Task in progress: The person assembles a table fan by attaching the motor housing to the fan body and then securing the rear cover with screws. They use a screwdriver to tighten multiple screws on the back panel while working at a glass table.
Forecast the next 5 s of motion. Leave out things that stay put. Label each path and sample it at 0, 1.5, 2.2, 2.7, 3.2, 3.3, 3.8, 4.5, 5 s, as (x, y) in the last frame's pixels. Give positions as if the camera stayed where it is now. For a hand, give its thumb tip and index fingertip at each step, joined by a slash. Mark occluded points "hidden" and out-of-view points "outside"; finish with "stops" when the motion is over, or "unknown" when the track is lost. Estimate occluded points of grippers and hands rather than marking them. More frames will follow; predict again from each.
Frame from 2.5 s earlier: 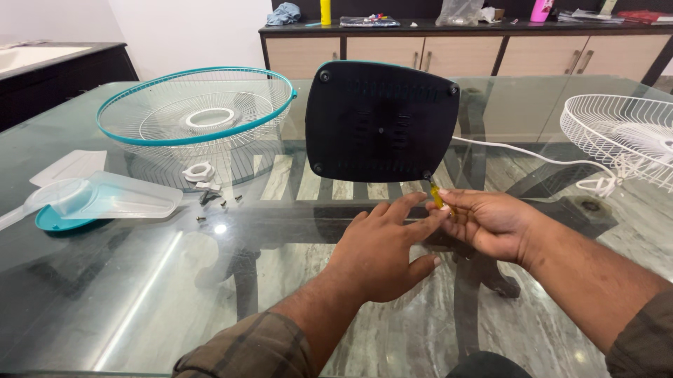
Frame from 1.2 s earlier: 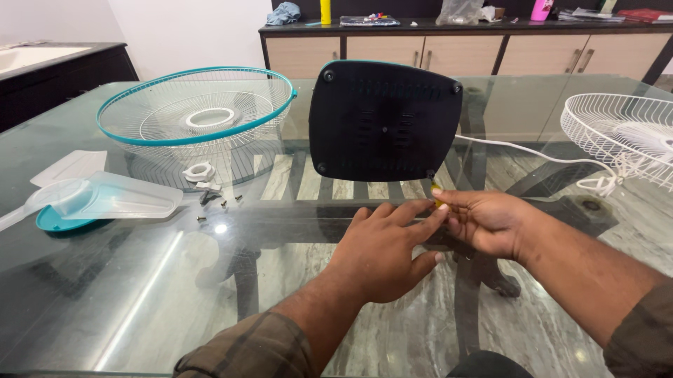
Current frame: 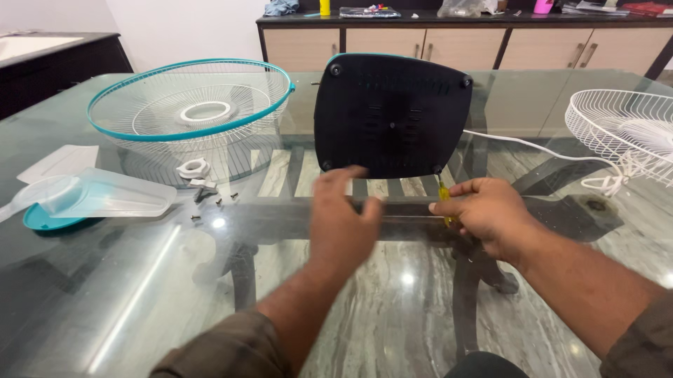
yellow screwdriver: (445, 196) (432, 204) (431, 203) (431, 199) (427, 202) stops
left hand: (375, 200)/(359, 175) (447, 252)/(415, 221) (438, 229)/(410, 219) (440, 229)/(418, 205) (433, 230)/(415, 213) (435, 228)/(416, 211) (434, 225)/(418, 214) (430, 226)/(417, 216) (434, 230)/(420, 221)
right hand: (435, 209)/(445, 200) (428, 214)/(437, 206) (448, 201)/(426, 211) (431, 198)/(428, 211) (442, 204)/(424, 210) (437, 203)/(423, 210) stops

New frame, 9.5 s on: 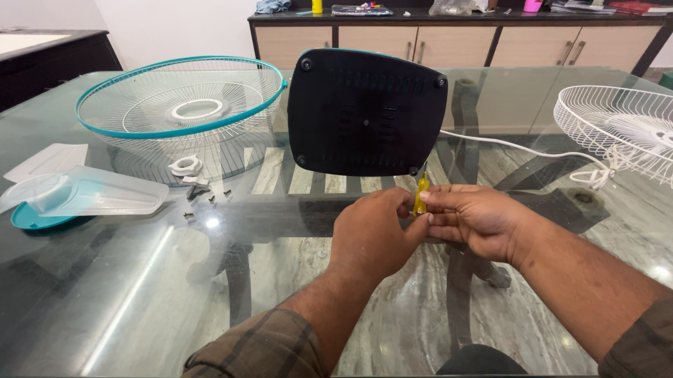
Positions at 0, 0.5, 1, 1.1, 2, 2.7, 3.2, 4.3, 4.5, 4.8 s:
yellow screwdriver: (422, 193) (390, 206) (277, 198) (275, 193) (279, 193) (288, 185) stops
left hand: (426, 221)/(408, 212) (400, 214)/(393, 200) (283, 212)/(274, 192) (281, 210)/(271, 193) (285, 206)/(276, 191) (296, 197)/(283, 183) stops
right hand: (428, 192)/(417, 199) (417, 207)/(411, 210) (411, 221)/(420, 222) (410, 217)/(416, 218) (418, 181)/(430, 176) (419, 178)/(433, 185) (415, 179)/(437, 182) (418, 181)/(435, 177) (420, 183)/(435, 173) (418, 176)/(433, 175)

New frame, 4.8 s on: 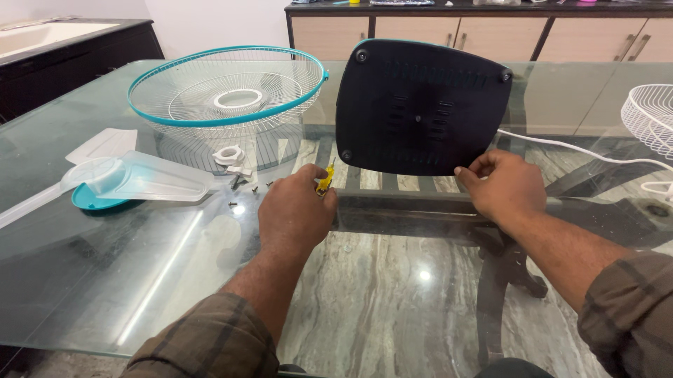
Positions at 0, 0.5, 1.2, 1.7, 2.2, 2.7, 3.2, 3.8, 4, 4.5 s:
right hand: (458, 176)/(474, 176) (460, 181)/(471, 174) (457, 174)/(477, 181) (459, 183)/(473, 179) (462, 179)/(482, 168) (467, 179)/(476, 168) (461, 177)/(488, 160) stops

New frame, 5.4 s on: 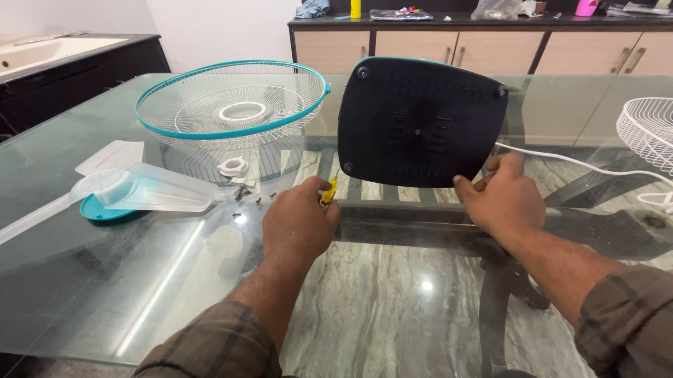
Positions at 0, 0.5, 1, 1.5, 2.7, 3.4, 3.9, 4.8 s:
black rubber foot with screw: (463, 182) (465, 184) (466, 186) (468, 185) (466, 185) (464, 185) (467, 186) (461, 198)
right hand: (459, 186)/(493, 171) (458, 189)/(498, 169) (458, 193)/(493, 167) (464, 193)/(493, 166) (462, 192)/(488, 167) (463, 190)/(492, 168) (472, 194)/(484, 167) (464, 209)/(460, 192)

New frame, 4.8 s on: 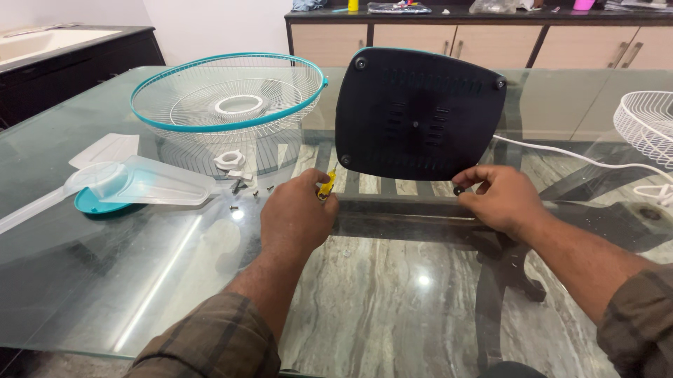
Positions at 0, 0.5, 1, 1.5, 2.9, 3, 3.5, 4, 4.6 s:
yellow screwdriver: (327, 184) (325, 184) (323, 183) (323, 182) (324, 182) (324, 183) (321, 181) (399, 206) (434, 193)
black rubber foot with screw: (459, 190) (465, 192) (542, 196) (546, 198) (546, 198) (547, 198) (550, 199) stops
left hand: (332, 198)/(324, 182) (331, 197)/(322, 181) (330, 198)/(319, 181) (328, 197)/(318, 182) (329, 196)/(320, 179) (329, 196)/(319, 180) (330, 180)/(318, 183) (389, 219)/(373, 211) (344, 192)/(313, 152)
right hand: (462, 201)/(458, 184) (469, 196)/(465, 189) (543, 203)/(545, 190) (546, 205)/(551, 199) (547, 206)/(559, 202) (547, 207)/(559, 202) (541, 188)/(553, 182) (399, 211)/(402, 227) (429, 197)/(417, 201)

